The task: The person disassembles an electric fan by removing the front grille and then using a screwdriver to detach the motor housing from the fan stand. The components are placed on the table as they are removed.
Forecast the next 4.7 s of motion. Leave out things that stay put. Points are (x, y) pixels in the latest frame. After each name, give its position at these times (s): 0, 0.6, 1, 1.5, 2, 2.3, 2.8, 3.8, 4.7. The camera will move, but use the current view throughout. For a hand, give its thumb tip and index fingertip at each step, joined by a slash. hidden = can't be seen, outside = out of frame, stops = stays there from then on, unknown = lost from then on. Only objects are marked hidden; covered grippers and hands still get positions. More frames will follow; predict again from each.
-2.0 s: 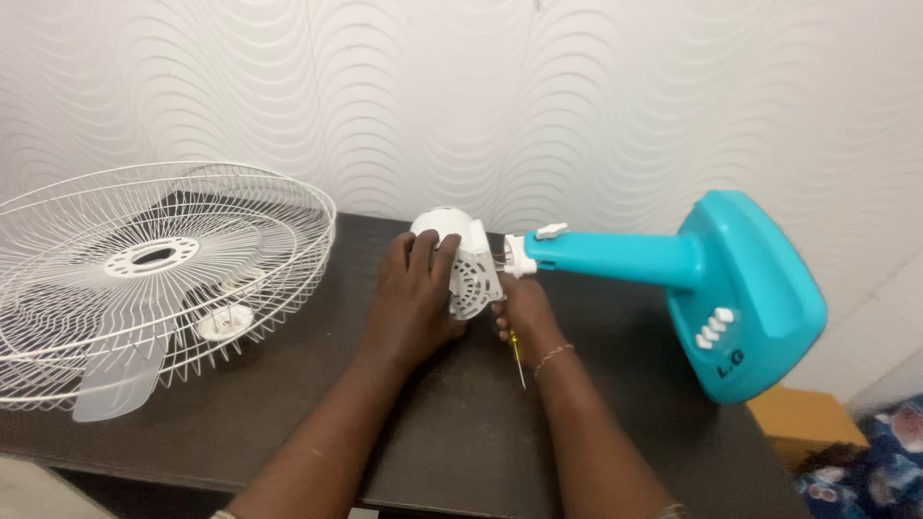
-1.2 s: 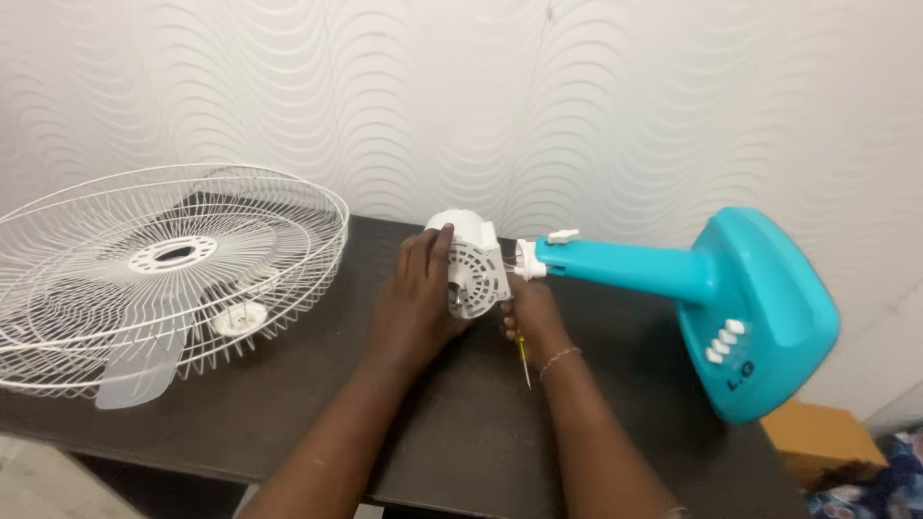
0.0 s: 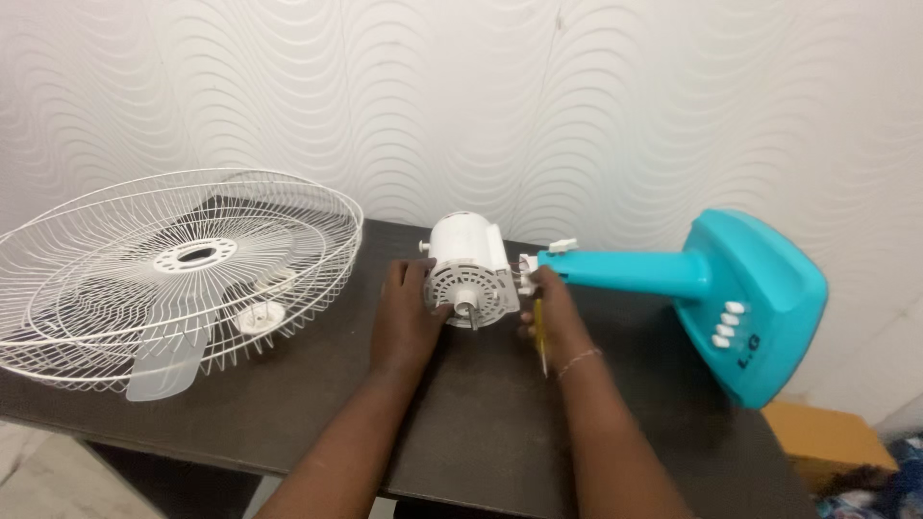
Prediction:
round white vented motor cover: (469, 294) (475, 294) (476, 293) (483, 291) (474, 282) (474, 282) (479, 283) (495, 304) (489, 295)
yellow-handled screwdriver: (541, 333) (557, 335) (547, 371) (550, 345) (553, 313) stops
left hand: (453, 310)/(430, 264) (458, 302)/(445, 259) (458, 301)/(445, 262) (458, 310)/(449, 267) (448, 321)/(469, 248) (467, 307)/(470, 240) (473, 312)/(473, 239) (468, 325)/(450, 257) (464, 316)/(453, 290)
right hand: (533, 272)/(528, 283) (576, 258)/(555, 275) (543, 273)/(549, 294) (538, 294)/(556, 288) (457, 310)/(478, 249) (469, 304)/(486, 247) (476, 306)/(492, 266) (557, 259)/(527, 281) (481, 351)/(508, 267)

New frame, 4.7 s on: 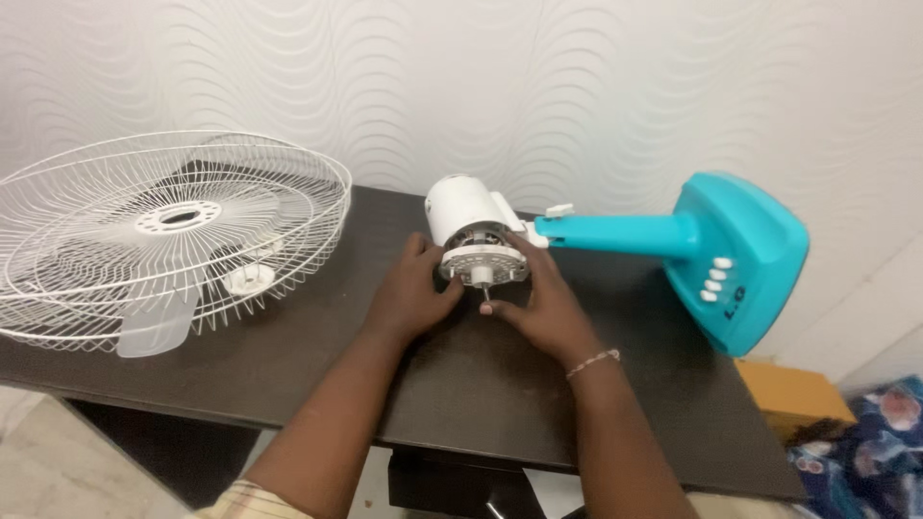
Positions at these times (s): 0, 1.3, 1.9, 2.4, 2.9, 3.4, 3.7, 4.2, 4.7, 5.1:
round white vented motor cover: (483, 265) (488, 287) (449, 283) (313, 188) (289, 217) (297, 216) stops
left hand: (460, 285)/(448, 259) (464, 294)/(457, 281) (421, 265)/(426, 267) (280, 213)/(305, 221) (309, 221)/(323, 227) (390, 250)/(389, 247) (437, 249)/(428, 230) (451, 255)/(439, 222) (462, 270)/(453, 245) (444, 254)/(435, 248)
right hand: (478, 317)/(504, 236) (501, 277)/(509, 257) (537, 244)/(522, 252) (525, 249)/(511, 271) (519, 253)/(505, 279) (502, 261)/(500, 274) (488, 261)/(496, 270) (474, 287)/(481, 272) (502, 288)/(492, 299) (561, 240)/(545, 251)

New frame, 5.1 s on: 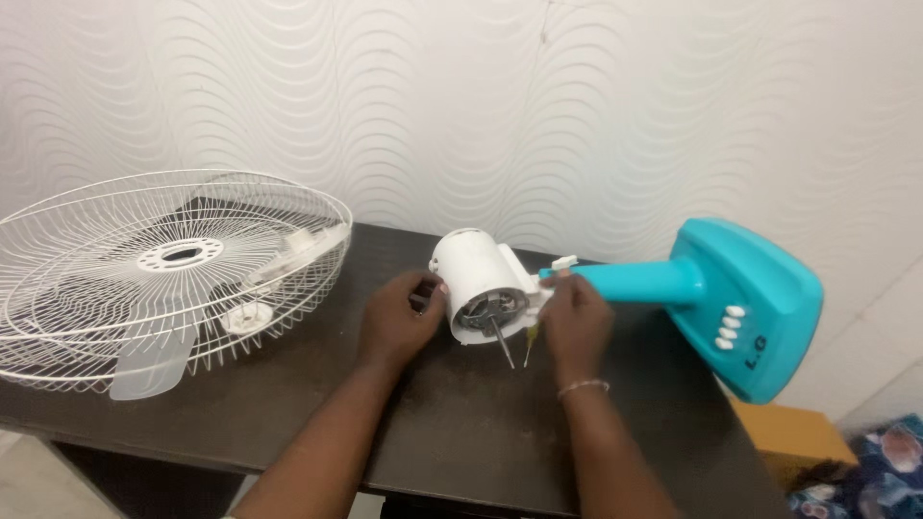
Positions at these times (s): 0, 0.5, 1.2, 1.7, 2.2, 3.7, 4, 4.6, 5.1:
teal fan stand with white motor housing: (635, 283) (640, 283) (637, 272) (636, 271) (629, 270) stops
left hand: (444, 292)/(436, 285) (455, 291)/(434, 281) (472, 294)/(449, 265) (441, 290)/(423, 261) (433, 279)/(425, 278) (413, 271)/(407, 272) (417, 270)/(411, 276) (415, 274)/(410, 300) (421, 281)/(411, 290)
right hand: (562, 277)/(546, 288) (634, 277)/(670, 286) (613, 260)/(620, 266) (613, 260)/(618, 269) (603, 261)/(608, 266) (440, 289)/(453, 242) (441, 284)/(447, 242) (443, 281)/(443, 252) (450, 277)/(442, 260)

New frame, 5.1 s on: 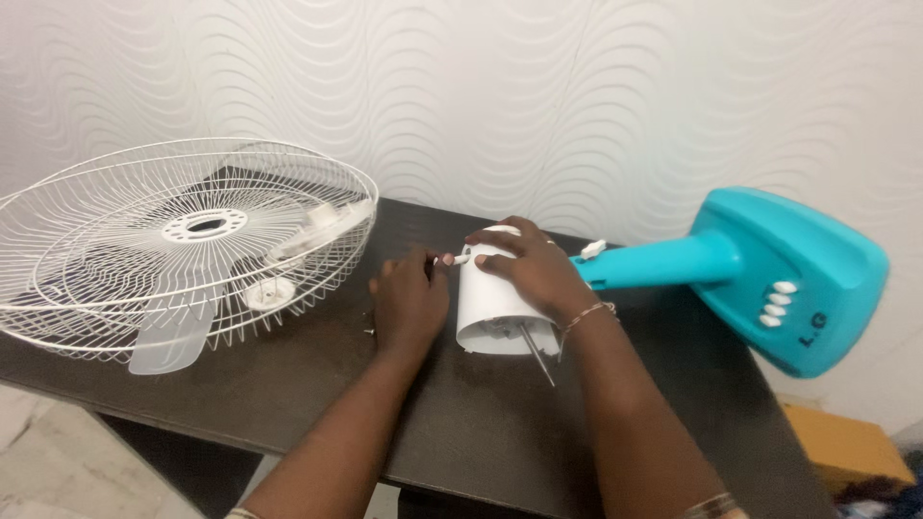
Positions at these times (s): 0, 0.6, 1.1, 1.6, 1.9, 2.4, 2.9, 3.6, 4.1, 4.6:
left hand: (447, 264)/(436, 273) (446, 261)/(434, 272) (423, 249)/(432, 290) (441, 246)/(420, 247) (440, 253)/(432, 251) (435, 257)/(426, 252) (438, 258)/(419, 251) (430, 251)/(421, 257) (420, 253)/(414, 258) (444, 254)/(413, 240)
right hand: (478, 261)/(470, 243) (485, 256)/(483, 242) (481, 251)/(477, 244) (489, 253)/(486, 245) (484, 251)/(477, 243) (484, 253)/(493, 233) (477, 254)/(473, 243) (482, 255)/(473, 254) (476, 254)/(468, 245) (483, 257)/(476, 250)

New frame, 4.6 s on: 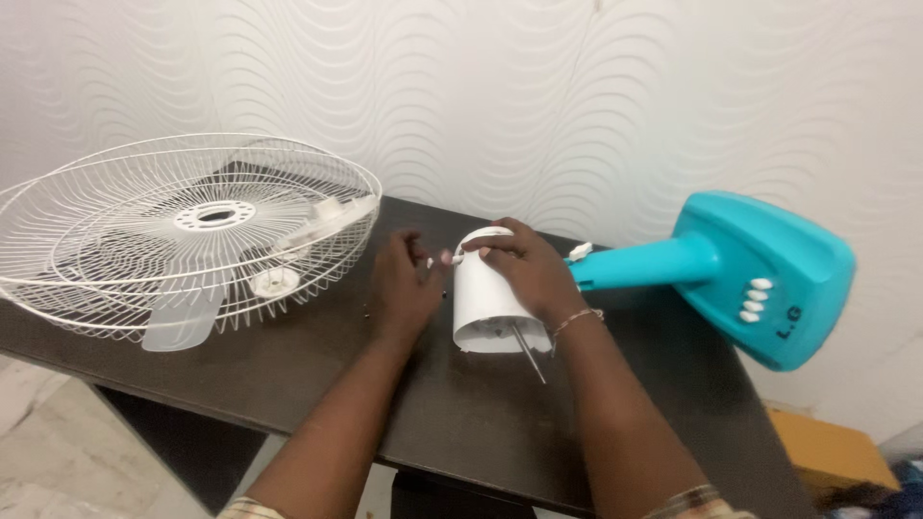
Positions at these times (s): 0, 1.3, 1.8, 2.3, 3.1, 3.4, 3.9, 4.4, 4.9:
left hand: (447, 250)/(417, 236) (437, 257)/(429, 262) (438, 250)/(417, 245) (449, 250)/(415, 230) (439, 253)/(428, 247) (424, 251)/(430, 270) (434, 247)/(424, 253) (442, 261)/(434, 240) (437, 253)/(417, 250)

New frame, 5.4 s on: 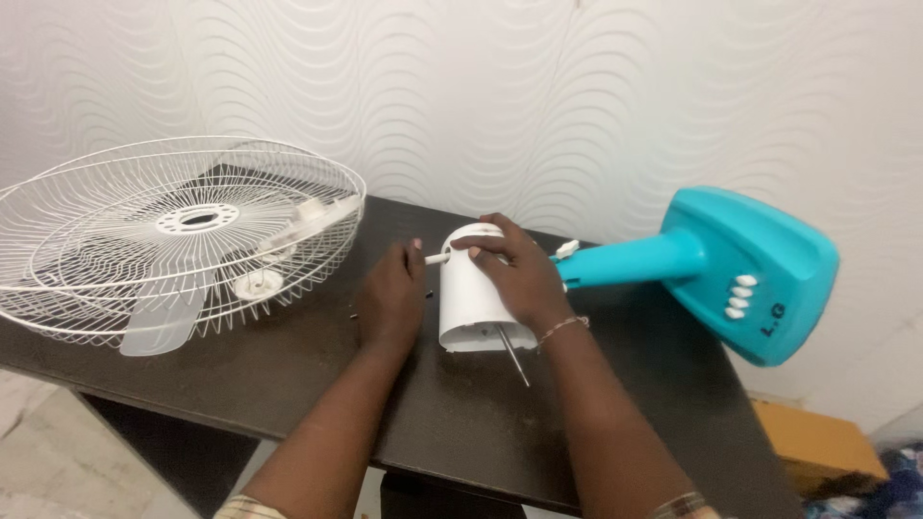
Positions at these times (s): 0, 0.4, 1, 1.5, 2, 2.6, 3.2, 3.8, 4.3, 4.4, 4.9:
left hand: (418, 247)/(415, 268) (434, 253)/(426, 247) (430, 247)/(422, 275) (405, 241)/(415, 291) (425, 257)/(418, 272) (430, 268)/(424, 263) (423, 256)/(423, 280) (412, 251)/(419, 278) (438, 262)/(426, 251) (432, 265)/(427, 258) (422, 250)/(421, 294)

